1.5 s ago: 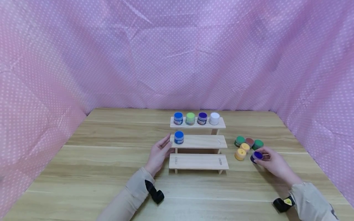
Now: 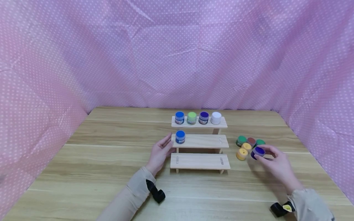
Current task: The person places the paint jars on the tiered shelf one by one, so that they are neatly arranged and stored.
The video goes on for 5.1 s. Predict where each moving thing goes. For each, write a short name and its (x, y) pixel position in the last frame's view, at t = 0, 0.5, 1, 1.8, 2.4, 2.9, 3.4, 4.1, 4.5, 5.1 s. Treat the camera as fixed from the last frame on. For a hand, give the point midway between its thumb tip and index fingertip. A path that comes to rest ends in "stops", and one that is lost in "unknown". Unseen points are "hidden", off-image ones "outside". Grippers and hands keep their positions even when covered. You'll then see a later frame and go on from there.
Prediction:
purple paint jar: (258, 153) (249, 151) (235, 146) (220, 144) (206, 139) (197, 138) (193, 135) stops
right hand: (258, 153) (248, 151) (234, 146) (218, 143) (204, 139) (195, 137) (190, 135) stops

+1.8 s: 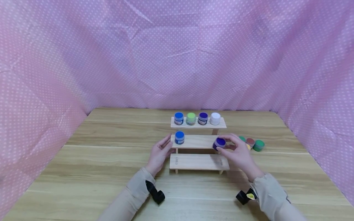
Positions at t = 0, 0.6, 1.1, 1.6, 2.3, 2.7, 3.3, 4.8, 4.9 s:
purple paint jar: (219, 144) (205, 140) (196, 138) (192, 136) stops
right hand: (217, 144) (203, 139) (194, 137) (189, 135) (189, 136) (189, 136) (188, 137) (204, 143) (205, 144)

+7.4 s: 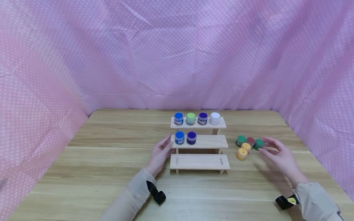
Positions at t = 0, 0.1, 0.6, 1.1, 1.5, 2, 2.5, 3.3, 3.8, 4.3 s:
green paint jar: (259, 144) (259, 144) (259, 144) (259, 144) (259, 144) (259, 145) (259, 146) (260, 148) (262, 151) (265, 150)
right hand: (263, 144) (264, 144) (267, 142) (260, 141) (257, 143) (257, 147) (258, 146) (259, 149) (260, 151) (265, 148)

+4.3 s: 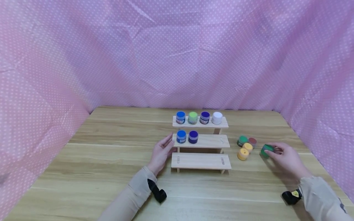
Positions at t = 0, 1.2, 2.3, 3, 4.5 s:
green paint jar: (267, 151) (248, 152) (210, 140) (205, 137) (205, 138)
right hand: (266, 149) (249, 151) (209, 139) (203, 136) (203, 138)

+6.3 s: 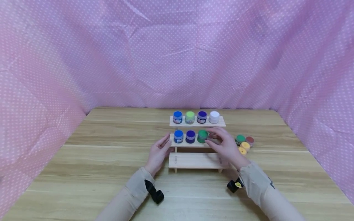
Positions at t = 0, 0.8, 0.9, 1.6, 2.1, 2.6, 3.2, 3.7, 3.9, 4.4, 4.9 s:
right hand: (205, 136) (215, 144) (217, 145) (235, 144) (244, 140) (251, 137) (248, 136) (247, 138) (247, 139) (249, 139) (252, 140)

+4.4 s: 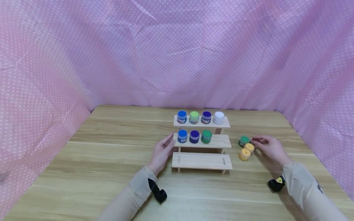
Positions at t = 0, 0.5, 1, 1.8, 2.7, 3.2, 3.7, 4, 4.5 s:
reddish-brown paint jar: (254, 142) (258, 145) (262, 150) (261, 150) (251, 135) (231, 136) (221, 135) (218, 136) (216, 136)
right hand: (253, 140) (256, 142) (259, 149) (258, 150) (256, 134) (235, 135) (223, 135) (219, 137) (215, 136)

